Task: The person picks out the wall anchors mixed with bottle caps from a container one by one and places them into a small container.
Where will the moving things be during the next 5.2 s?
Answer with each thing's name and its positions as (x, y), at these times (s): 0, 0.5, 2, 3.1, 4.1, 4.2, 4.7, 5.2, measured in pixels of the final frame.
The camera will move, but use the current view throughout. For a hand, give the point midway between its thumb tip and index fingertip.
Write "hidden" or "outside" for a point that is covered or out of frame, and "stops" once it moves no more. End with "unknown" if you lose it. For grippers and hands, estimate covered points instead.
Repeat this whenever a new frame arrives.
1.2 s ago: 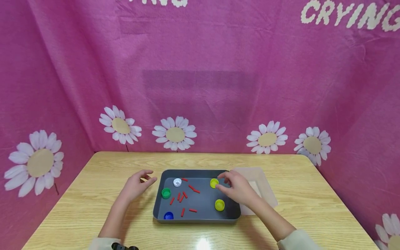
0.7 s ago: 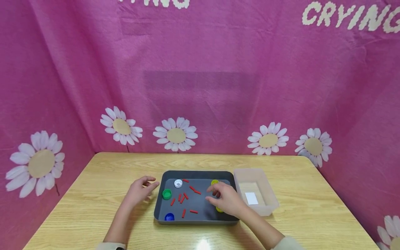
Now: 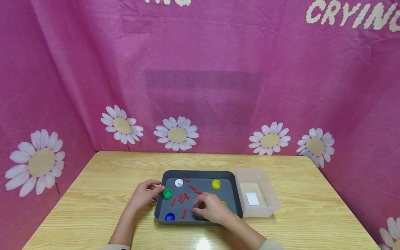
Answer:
red plastic wall anchor: (193, 211) (193, 211) (210, 190) (233, 177) (241, 176) (241, 176) (242, 178) (242, 186)
right hand: (196, 205) (196, 208) (211, 190) (235, 176) (242, 176) (242, 176) stops

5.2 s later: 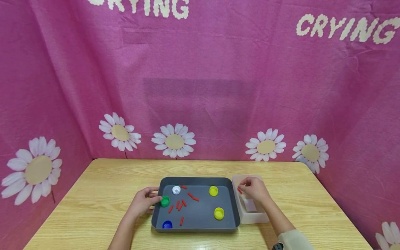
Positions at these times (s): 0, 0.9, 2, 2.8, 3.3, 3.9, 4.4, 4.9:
red plastic wall anchor: (196, 199) (196, 199) (196, 199) (196, 199) (195, 199) (194, 199) (199, 195) (206, 190)
right hand: (241, 184) (233, 179) (207, 192) (200, 197) (198, 197) (198, 198) (202, 194) (210, 190)

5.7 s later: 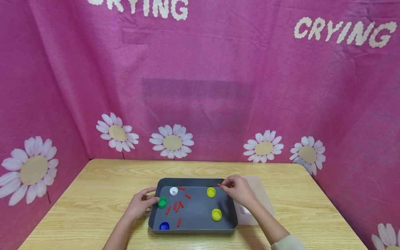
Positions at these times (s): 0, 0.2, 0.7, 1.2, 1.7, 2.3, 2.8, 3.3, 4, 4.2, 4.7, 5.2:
red plastic wall anchor: (221, 185) (224, 184) (235, 182) (240, 185) (240, 185) (239, 187) (239, 188) (238, 193) stops
right hand: (223, 185) (227, 184) (238, 183) (242, 185) (242, 185) (241, 186) (240, 188) (241, 186) (235, 181) (232, 180) (225, 179) (217, 181)

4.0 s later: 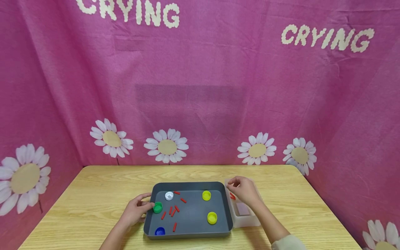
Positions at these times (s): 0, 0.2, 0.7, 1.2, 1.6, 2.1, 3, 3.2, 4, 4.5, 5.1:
right hand: (229, 183) (227, 182) (220, 181) (212, 183) (206, 185) (202, 188) (196, 194) (195, 196) (188, 200) stops

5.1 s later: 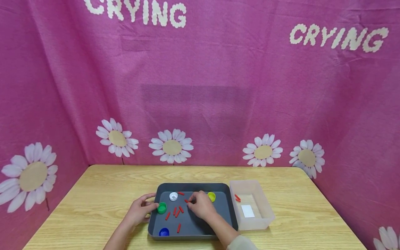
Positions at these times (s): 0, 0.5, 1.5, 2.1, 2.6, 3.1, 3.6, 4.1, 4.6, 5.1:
red plastic wall anchor: (188, 201) (187, 202) (189, 198) (194, 196) (201, 194) (207, 191) (213, 190) (219, 188) (225, 187) (233, 188)
right hand: (191, 200) (193, 200) (195, 196) (200, 194) (205, 193) (211, 191) (218, 190) (224, 188) (230, 187) (237, 188)

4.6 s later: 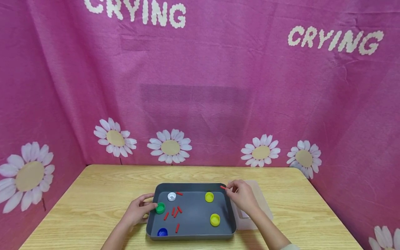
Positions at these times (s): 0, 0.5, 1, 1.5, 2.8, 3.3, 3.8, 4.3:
red plastic wall anchor: (223, 187) (231, 188) (236, 189) (238, 189) (240, 197) stops
right hand: (228, 187) (236, 188) (239, 189) (242, 189) (243, 186) (237, 184) (229, 182) (219, 184)

